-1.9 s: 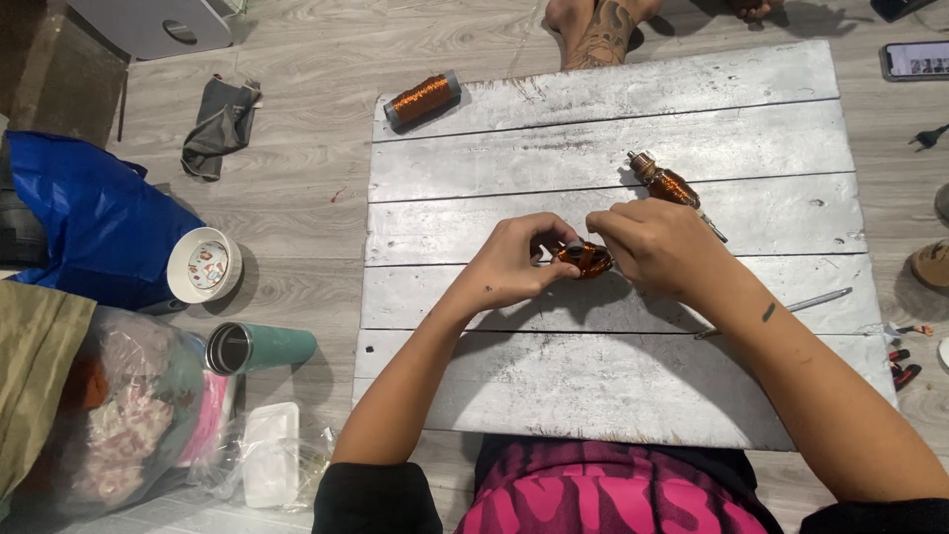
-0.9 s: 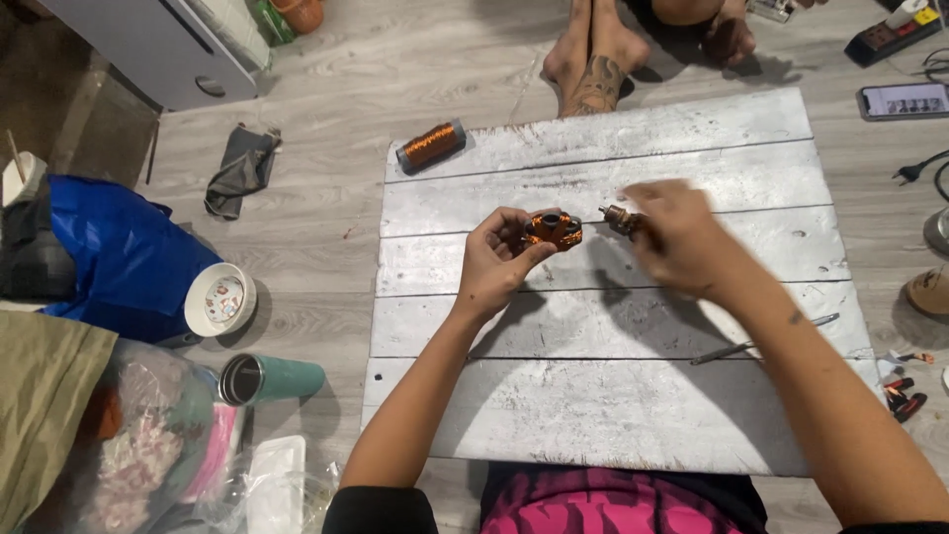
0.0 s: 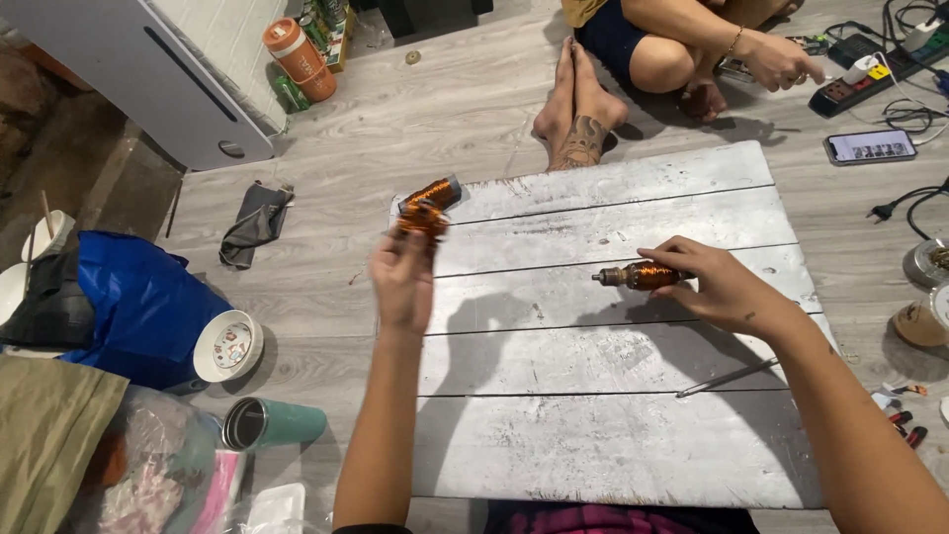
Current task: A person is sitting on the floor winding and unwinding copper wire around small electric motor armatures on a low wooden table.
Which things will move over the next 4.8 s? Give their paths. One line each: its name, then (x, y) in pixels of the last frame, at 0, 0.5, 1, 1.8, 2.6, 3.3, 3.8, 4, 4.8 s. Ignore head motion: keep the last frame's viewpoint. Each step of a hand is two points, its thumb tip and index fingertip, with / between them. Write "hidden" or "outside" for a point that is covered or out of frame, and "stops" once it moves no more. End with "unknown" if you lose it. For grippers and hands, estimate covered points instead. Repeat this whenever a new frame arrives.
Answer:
small round copper-wound motor core: (421, 223) (211, 198) (214, 205) (266, 214) (153, 208) (503, 241) (545, 263) (554, 276) (580, 319)
long copper-wound armature with shaft: (651, 274) (695, 259) (695, 267) stops
left hand: (419, 234)/(416, 214) (206, 209)/(196, 201) (206, 222)/(192, 193) (259, 230)/(252, 205) (151, 211)/(144, 214) (502, 254)/(488, 233) (543, 270)/(533, 256) (561, 287)/(541, 267) (576, 331)/(573, 315)
right hand: (664, 298)/(633, 256) (703, 279)/(687, 242) (702, 286)/(691, 253) (324, 237)/(335, 235) (521, 310)/(517, 317) (504, 292)/(517, 211) (571, 304)/(566, 311) (587, 318)/(579, 318) (602, 284)/(577, 274)

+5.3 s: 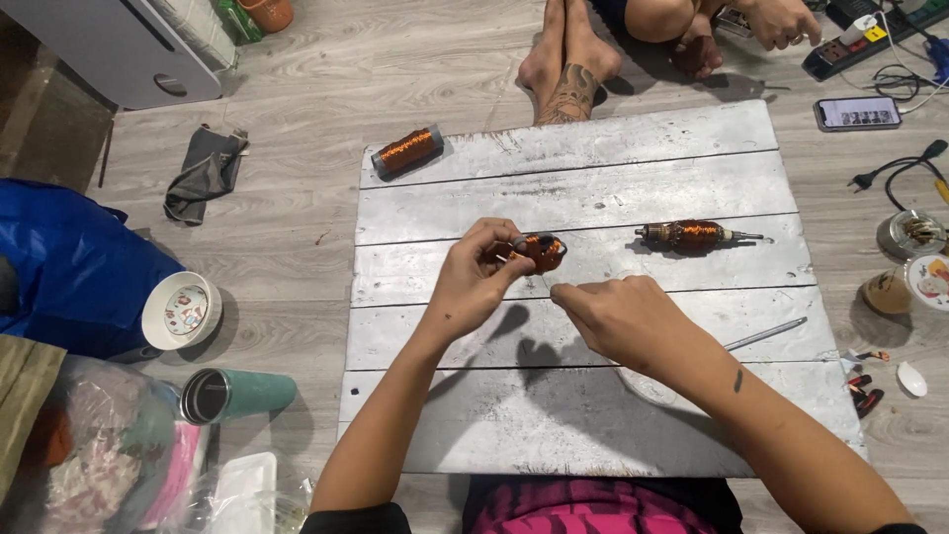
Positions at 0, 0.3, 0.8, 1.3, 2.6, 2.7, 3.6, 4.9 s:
small round copper-wound motor core: (535, 254) (541, 269) (560, 288) (516, 249) (530, 247) (524, 242) (557, 277) (548, 273)
left hand: (532, 264)/(524, 250) (550, 280)/(540, 267) (561, 297)/(558, 289) (509, 262)/(499, 255) (526, 259)/(515, 246) (521, 254)/(511, 242) (550, 289)/(546, 272) (543, 284)/(542, 273)
right hand: (571, 300)/(564, 298) (584, 278)/(573, 285) (585, 228)/(569, 224) (559, 224)/(539, 230) (558, 288)/(546, 283) (562, 301)/(547, 289) (566, 211)/(552, 212) (563, 235)/(559, 239)

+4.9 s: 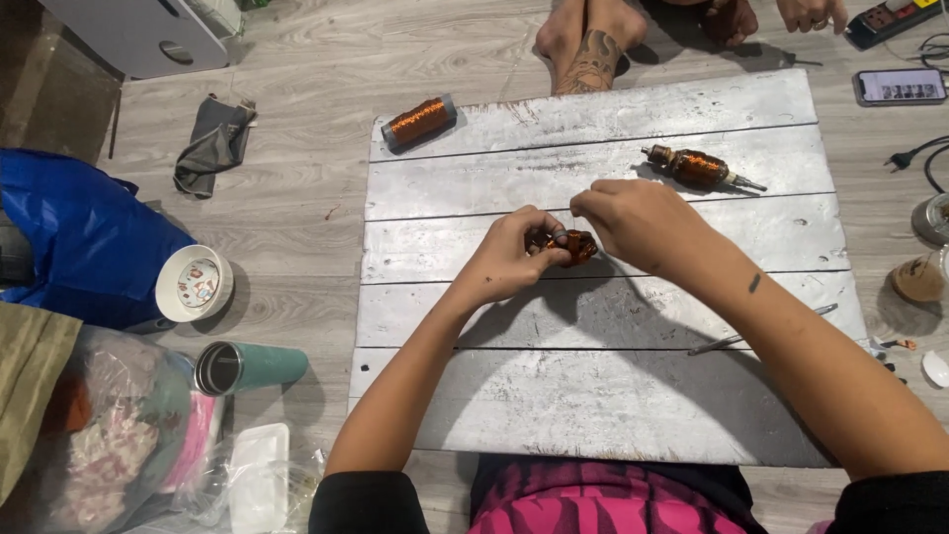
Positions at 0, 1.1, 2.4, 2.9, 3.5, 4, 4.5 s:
small round copper-wound motor core: (568, 246) (571, 159) (265, 9) (241, 18) (276, 40) (238, 15) outside
long copper-wound armature with shaft: (697, 168) (697, 168) (784, 171) (741, 202) stops
left hand: (562, 258)/(561, 246) (569, 166)/(560, 158) (249, 22)/(252, 11) (216, 27)/(231, 26) (258, 50)/(263, 44) (209, 26)/(230, 23) outside
right hand: (586, 205)/(581, 210) (606, 210)/(595, 208) (825, 187)/(802, 162) (781, 216)/(765, 200) (328, 71)/(341, 45) (436, 84)/(463, 100) (614, 168)/(623, 180)

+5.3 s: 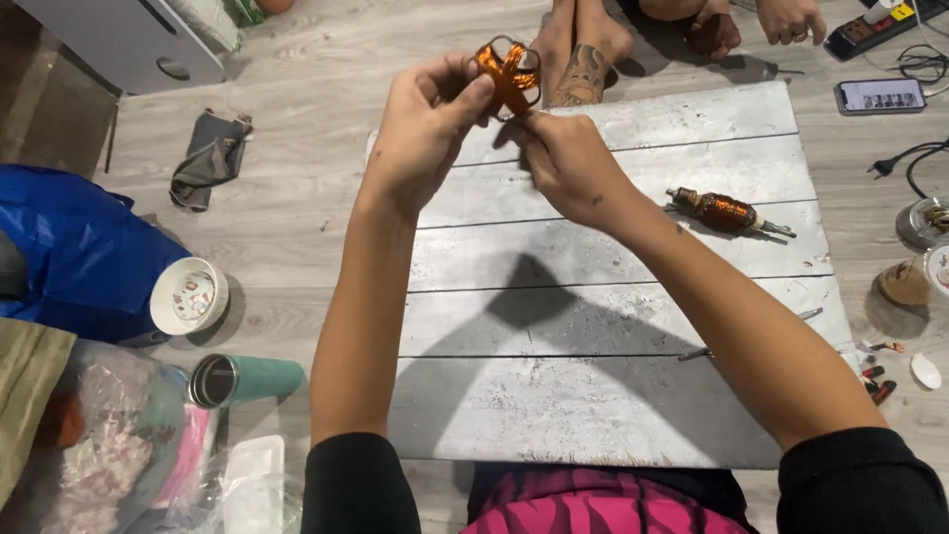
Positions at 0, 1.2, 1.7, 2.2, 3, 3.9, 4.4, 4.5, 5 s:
small round copper-wound motor core: (506, 77) (566, 252) (569, 269) (586, 274) (570, 262) (566, 263) (534, 222) (541, 235) (571, 275)
left hand: (488, 89)/(489, 82) (558, 259)/(552, 245) (569, 280)/(567, 266) (574, 288)/(571, 272) (568, 275)/(561, 263) (554, 276)/(550, 263) (535, 234)/(521, 225) (546, 247)/(531, 234) (562, 288)/(558, 277)
right hand: (520, 137)/(502, 151) (596, 281)/(593, 280) (601, 264)/(599, 268) (601, 262)/(587, 247) (595, 289)/(589, 288) (585, 240)/(584, 249) (567, 272)/(563, 274) (574, 266)/(570, 267) (587, 237)/(588, 240)

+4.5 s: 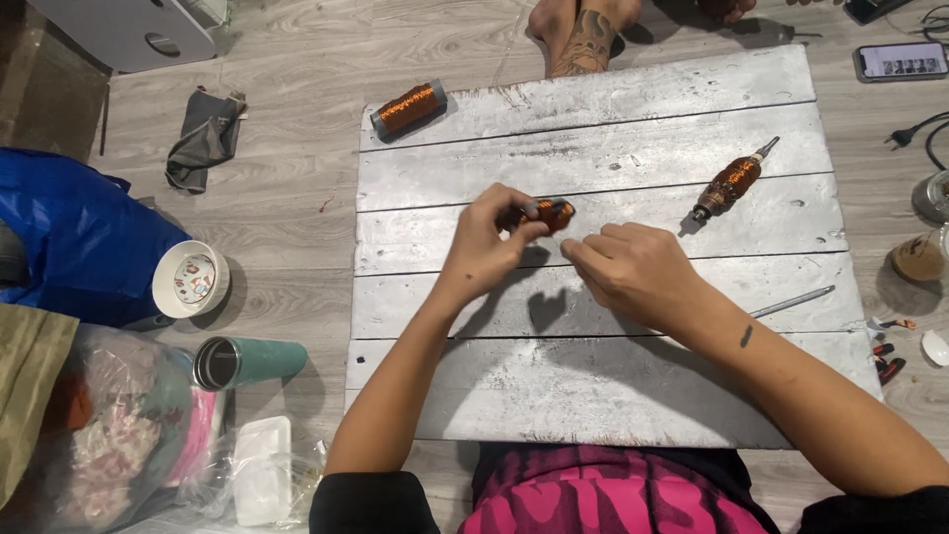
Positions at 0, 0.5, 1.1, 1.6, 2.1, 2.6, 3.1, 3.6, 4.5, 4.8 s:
small round copper-wound motor core: (543, 217) (574, 258) (550, 217) (556, 236) (563, 250) (540, 235) (467, 192) (376, 163) (266, 169) (284, 164)
long copper-wound armature with shaft: (733, 182) (733, 182) (733, 182) (733, 182) (733, 182) (700, 180) (720, 153) (740, 143) (737, 161) (731, 160)
left hand: (548, 229)/(533, 216) (565, 272)/(560, 260) (551, 230)/(535, 225) (559, 249)/(554, 239) (572, 260)/(563, 247) (555, 245)/(542, 239) (480, 195)/(466, 194) (389, 164)/(374, 173) (277, 168)/(261, 170) (295, 166)/(281, 170)
right hand: (578, 249)/(574, 250) (591, 219)/(592, 221) (577, 257)/(580, 258) (583, 249)/(583, 249) (589, 230)/(592, 231) (731, 193)/(720, 150) (774, 156)/(751, 136) (789, 154)/(774, 138) (793, 165)/(770, 134) (436, 150)/(419, 111)

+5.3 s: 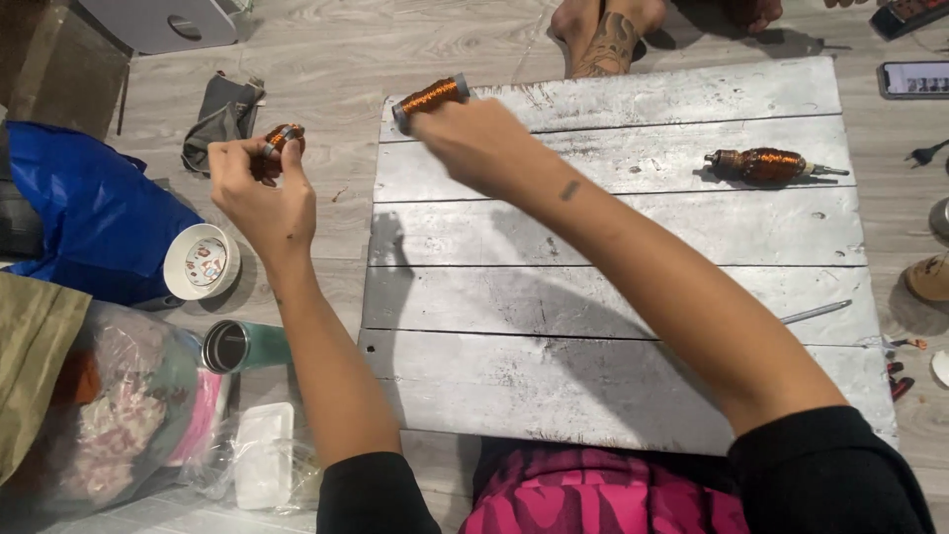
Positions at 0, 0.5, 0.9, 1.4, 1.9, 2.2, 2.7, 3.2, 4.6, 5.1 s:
small round copper-wound motor core: (279, 147) (343, 158) (482, 185) (549, 224) (509, 177) (532, 206) (548, 211) (539, 198) (538, 207) (545, 213)
left hand: (290, 140)/(275, 154) (363, 154)/(343, 160) (498, 190)/(480, 189) (561, 235)/(545, 228) (510, 176)/(494, 185) (548, 215)/(530, 211) (539, 212)/(536, 208) (533, 200)/(527, 196) (548, 214)/(537, 209) (532, 211)/(529, 211)
right hand: (446, 129)/(435, 133) (639, 207)/(631, 101) (534, 182)/(533, 186) (561, 176)/(554, 186) (547, 236)/(553, 239) (575, 203)/(571, 207) (579, 210)/(553, 186) (573, 224)/(577, 233) (575, 208)/(579, 217) (573, 202)/(556, 199)

